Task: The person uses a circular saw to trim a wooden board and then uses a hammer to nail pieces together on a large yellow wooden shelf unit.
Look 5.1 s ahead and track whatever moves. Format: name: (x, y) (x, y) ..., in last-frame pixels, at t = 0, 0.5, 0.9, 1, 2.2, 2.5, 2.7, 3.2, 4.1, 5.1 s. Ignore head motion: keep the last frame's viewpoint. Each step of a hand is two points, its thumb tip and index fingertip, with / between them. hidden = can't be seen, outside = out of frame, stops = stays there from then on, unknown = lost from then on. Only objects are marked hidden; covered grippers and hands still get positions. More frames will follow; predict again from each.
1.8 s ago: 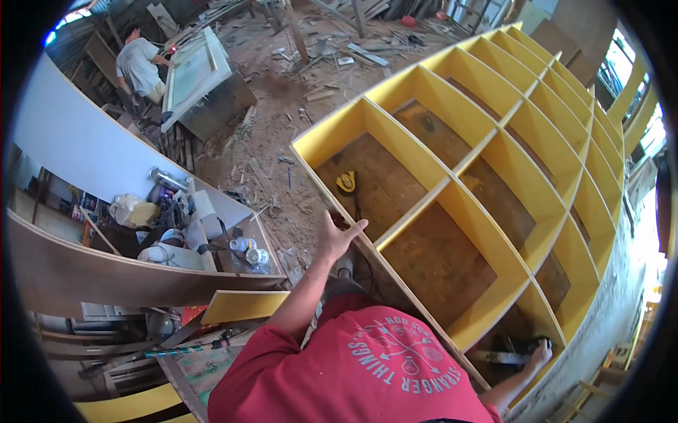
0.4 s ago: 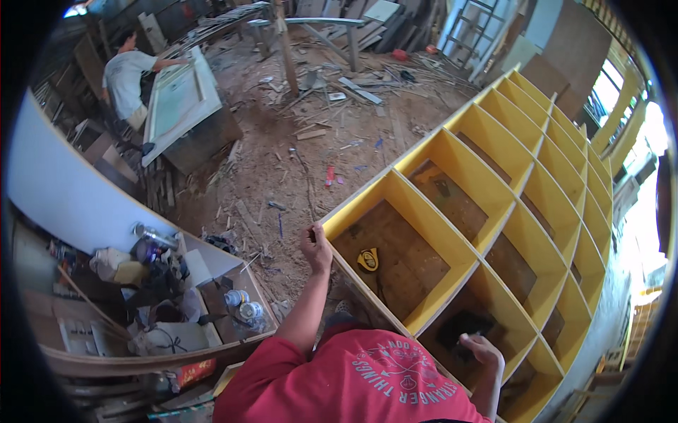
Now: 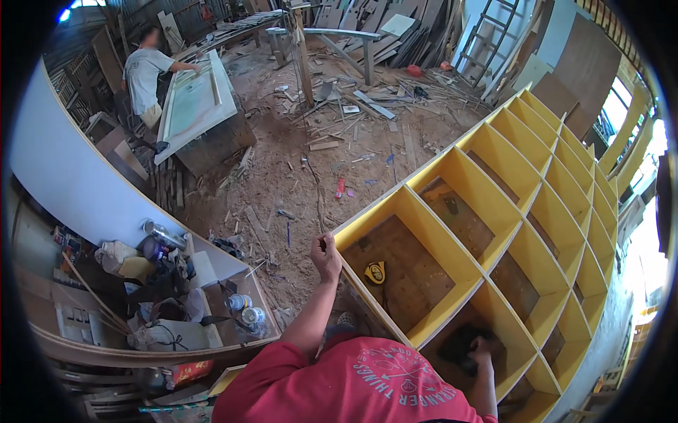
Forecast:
claw hammer: hidden hidden hidden hidden hidden hidden hidden (492, 393) (541, 396) (433, 359)
left hand: (328, 234)/(331, 237) (329, 234)/(332, 239) (327, 229)/(331, 235) (326, 228)/(330, 235) (430, 302)/(434, 290) (429, 300)/(437, 302) (407, 296)/(410, 299) (406, 317)/(400, 316) (428, 319)/(421, 318) (427, 345)/(419, 335)
right hand: (467, 355)/(471, 347) (464, 348)/(467, 340) (459, 353)/(461, 350) (458, 351)/(461, 348) (450, 313)/(455, 311) (454, 324)/(463, 313) (544, 359)/(549, 356) (496, 398)/(497, 391) (541, 395)/(554, 388) (423, 370)/(429, 367)

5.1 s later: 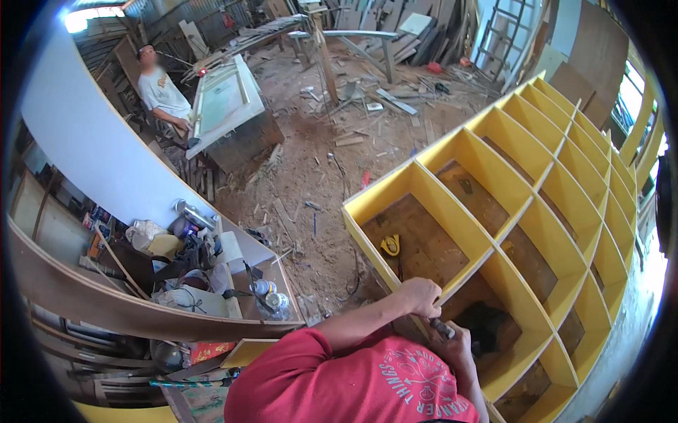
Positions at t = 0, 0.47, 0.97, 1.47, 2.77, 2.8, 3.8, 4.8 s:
claw hammer: (445, 331) (443, 328) (439, 331) (440, 330) (469, 299) (470, 296) (481, 282) (517, 241)
left hand: (436, 310)/(428, 301) (422, 279)/(417, 274) (433, 309)/(422, 297) (432, 310)/(420, 300) (427, 315)/(423, 300) (428, 315)/(424, 301) (427, 317)/(426, 305) (429, 317)/(420, 300)
right hand: (433, 338)/(439, 335) (432, 330)/(439, 327) (431, 334)/(437, 330) (430, 331)/(436, 330) (455, 304)/(460, 301) (460, 299)/(464, 295) (477, 281)/(482, 275) (512, 250)/(523, 240)

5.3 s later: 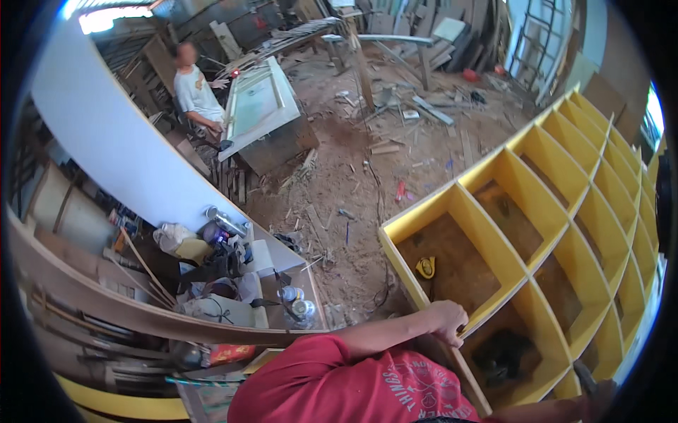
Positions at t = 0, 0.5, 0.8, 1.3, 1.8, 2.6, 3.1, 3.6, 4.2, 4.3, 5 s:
claw hammer: (586, 381) (522, 282) (449, 214) (544, 293) (531, 281) (499, 325) (459, 360) (472, 353) (472, 361) (472, 359) (488, 362)
left hand: (456, 343)/(454, 329) (456, 341)/(452, 327) (454, 342)/(449, 326) (456, 344)/(454, 330) (454, 340)/(449, 321) (456, 341)/(453, 323) (461, 338)/(457, 320) (445, 333)/(453, 330) (473, 362)/(486, 338) (472, 362)/(486, 338) (479, 339)/(483, 338)
right hand: (587, 327)/(586, 326) (518, 287)/(519, 284) (453, 226)/(460, 218) (537, 304)/(545, 295) (532, 293)/(543, 279) (486, 337)/(491, 343) (463, 361)/(469, 363) (476, 360)/(479, 357) (469, 362)/(479, 357) (469, 362)/(478, 357) (487, 362)/(491, 360)

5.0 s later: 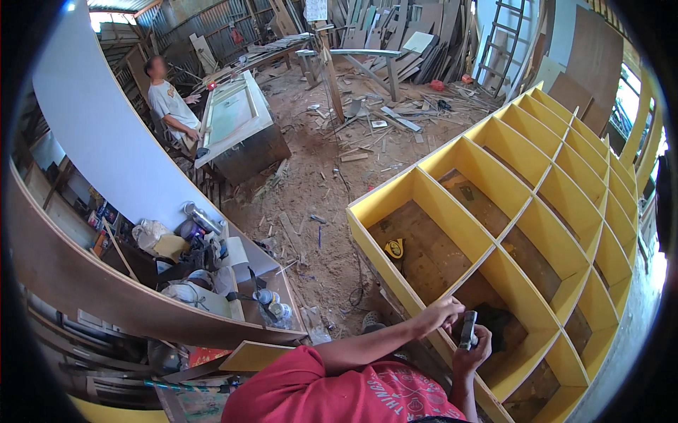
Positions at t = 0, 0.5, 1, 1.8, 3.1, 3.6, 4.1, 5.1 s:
claw hammer: (469, 333) (450, 322) (453, 326) (421, 364) (426, 351) (425, 351) (420, 353) (415, 358)
left hand: (457, 312)/(461, 311) (439, 309)/(441, 311) (419, 327)/(417, 323) (421, 327)/(422, 326) (422, 324)/(427, 322) stops
right hand: (468, 333)/(472, 330) (457, 333)/(462, 326) (459, 331)/(464, 324) (422, 382)/(430, 375) (422, 369)/(432, 372) (422, 370)/(433, 374) (417, 373)/(428, 375) (409, 376)/(419, 376)

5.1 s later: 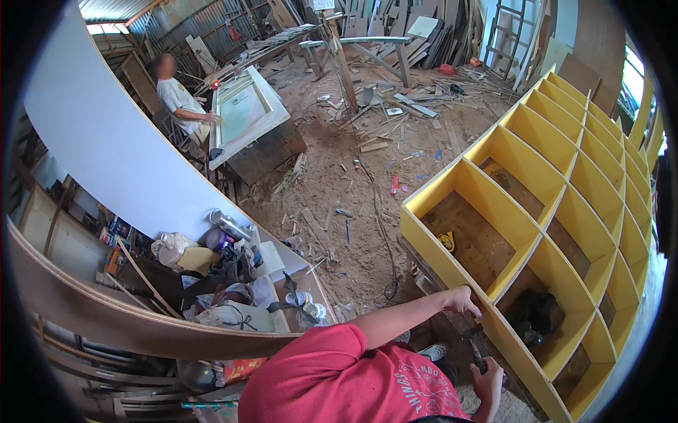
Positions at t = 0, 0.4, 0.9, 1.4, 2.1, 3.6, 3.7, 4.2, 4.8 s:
claw hammer: (476, 350) (475, 352) (472, 352) (472, 351) (471, 349) (466, 354) (466, 354) (462, 355) (460, 354)

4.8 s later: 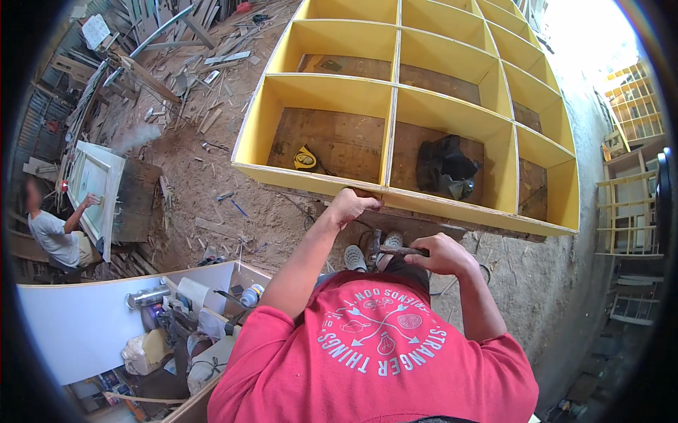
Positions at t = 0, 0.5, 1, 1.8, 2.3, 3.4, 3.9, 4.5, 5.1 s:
claw hammer: (396, 251) (398, 231) (397, 230) (442, 177) (440, 179) (437, 180) (406, 164) (423, 179) (387, 247)
left hand: (380, 206)/(380, 202) (380, 205)/(381, 199) (380, 203)/(380, 199) (382, 176)/(367, 185) (397, 170)/(373, 174) stops
right hand: (408, 260)/(415, 253) (411, 247)/(414, 240) (411, 242)/(415, 236) (438, 200)/(447, 194) (437, 202)/(446, 198) (438, 203)/(445, 200) (416, 182)/(418, 162) (429, 200)/(434, 187) (410, 256)/(402, 242)

